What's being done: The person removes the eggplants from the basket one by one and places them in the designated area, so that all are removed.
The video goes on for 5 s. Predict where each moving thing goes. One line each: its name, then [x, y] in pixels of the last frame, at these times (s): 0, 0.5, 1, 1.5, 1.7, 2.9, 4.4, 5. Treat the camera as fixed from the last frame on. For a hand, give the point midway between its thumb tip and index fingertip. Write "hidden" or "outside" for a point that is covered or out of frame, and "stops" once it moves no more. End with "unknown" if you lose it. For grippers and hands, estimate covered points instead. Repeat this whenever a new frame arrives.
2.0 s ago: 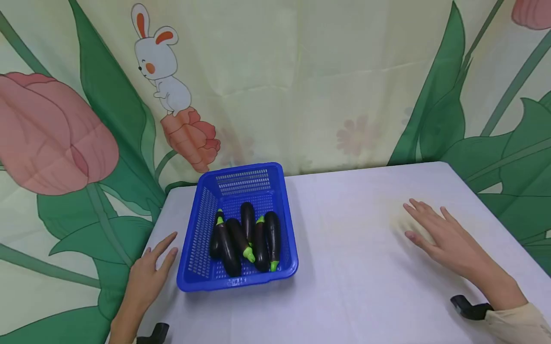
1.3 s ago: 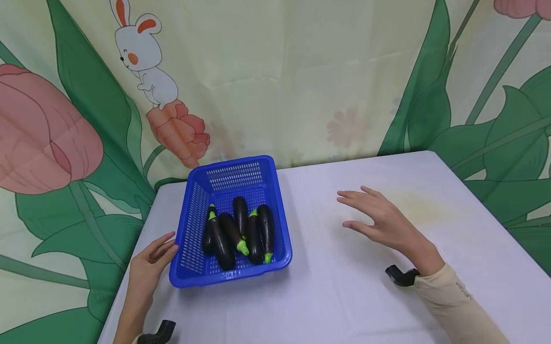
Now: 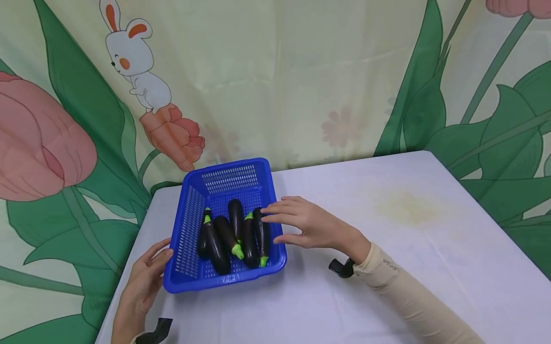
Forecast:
dark purple eggplant: [250, 242] [250, 242] [250, 242] [250, 246] [249, 246] [246, 250] [238, 216] [263, 199]
right hand: [271, 233] [257, 241] [251, 246] [251, 254] [250, 255] [244, 258] [236, 223] [258, 188]

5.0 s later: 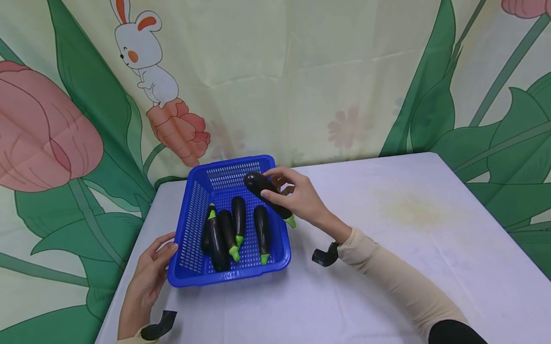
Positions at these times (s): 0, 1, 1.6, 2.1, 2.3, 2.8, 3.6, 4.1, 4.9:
dark purple eggplant: [269, 197] [302, 200] [309, 208] [310, 212] [310, 212] [293, 217] [305, 211] [308, 211] [304, 198]
right hand: [265, 186] [302, 185] [311, 194] [313, 198] [313, 197] [309, 197] [307, 199] [311, 198] [287, 193]

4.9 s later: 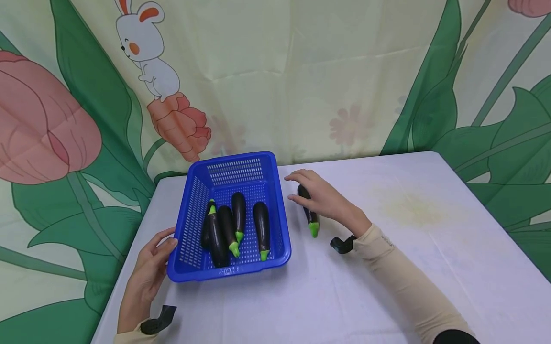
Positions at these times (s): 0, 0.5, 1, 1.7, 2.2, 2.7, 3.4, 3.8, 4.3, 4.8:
dark purple eggplant: [262, 229] [262, 229] [262, 229] [262, 235] [261, 235] [260, 235] [248, 225] [248, 212] [255, 197] [279, 198]
right hand: [289, 190] [260, 220] [256, 240] [262, 240] [261, 241] [260, 241] [249, 227] [250, 216] [254, 203] [273, 191]

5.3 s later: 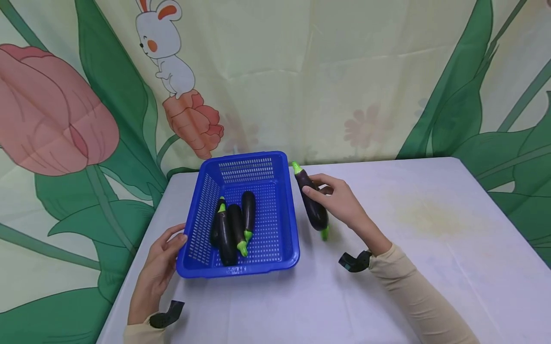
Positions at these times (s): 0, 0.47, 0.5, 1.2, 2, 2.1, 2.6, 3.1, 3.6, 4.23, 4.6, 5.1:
dark purple eggplant: [312, 198] [325, 196] [326, 196] [334, 201] [335, 206] [334, 207] [333, 209] [332, 209] [331, 199] stops
right hand: [306, 185] [325, 182] [326, 181] [338, 186] [337, 191] [337, 192] [336, 192] [336, 192] [338, 189] [320, 180] [301, 185] [274, 202]

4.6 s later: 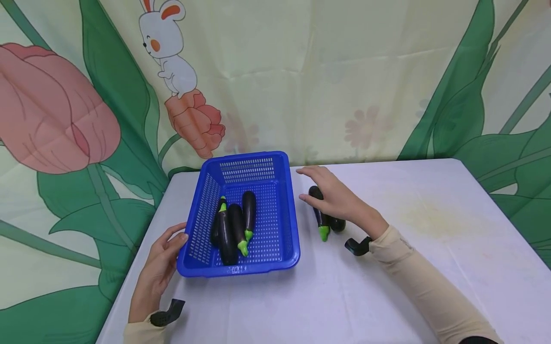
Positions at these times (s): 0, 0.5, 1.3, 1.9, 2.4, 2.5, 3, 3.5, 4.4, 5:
dark purple eggplant: [250, 214] [250, 214] [250, 214] [250, 214] [250, 218] [250, 218] [253, 218] [256, 215] [251, 192] [319, 173]
right hand: [302, 185] [274, 201] [257, 216] [253, 219] [252, 218] [251, 218] [249, 216] [250, 214] [255, 192] [327, 165]

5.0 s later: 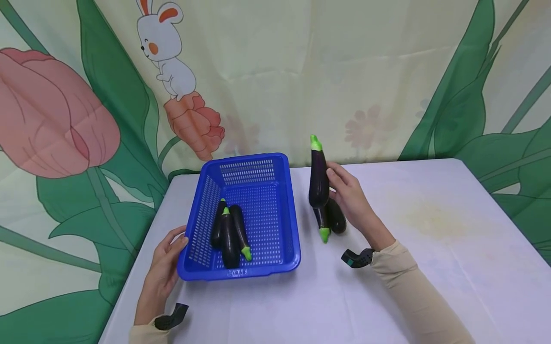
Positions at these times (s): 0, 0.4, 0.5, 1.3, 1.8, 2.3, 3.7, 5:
dark purple eggplant: [319, 175] [342, 182] [346, 185] [350, 205] stops
right hand: [326, 167] [349, 174] [353, 176] [356, 193] [354, 195] [353, 191] [240, 228] [230, 252]

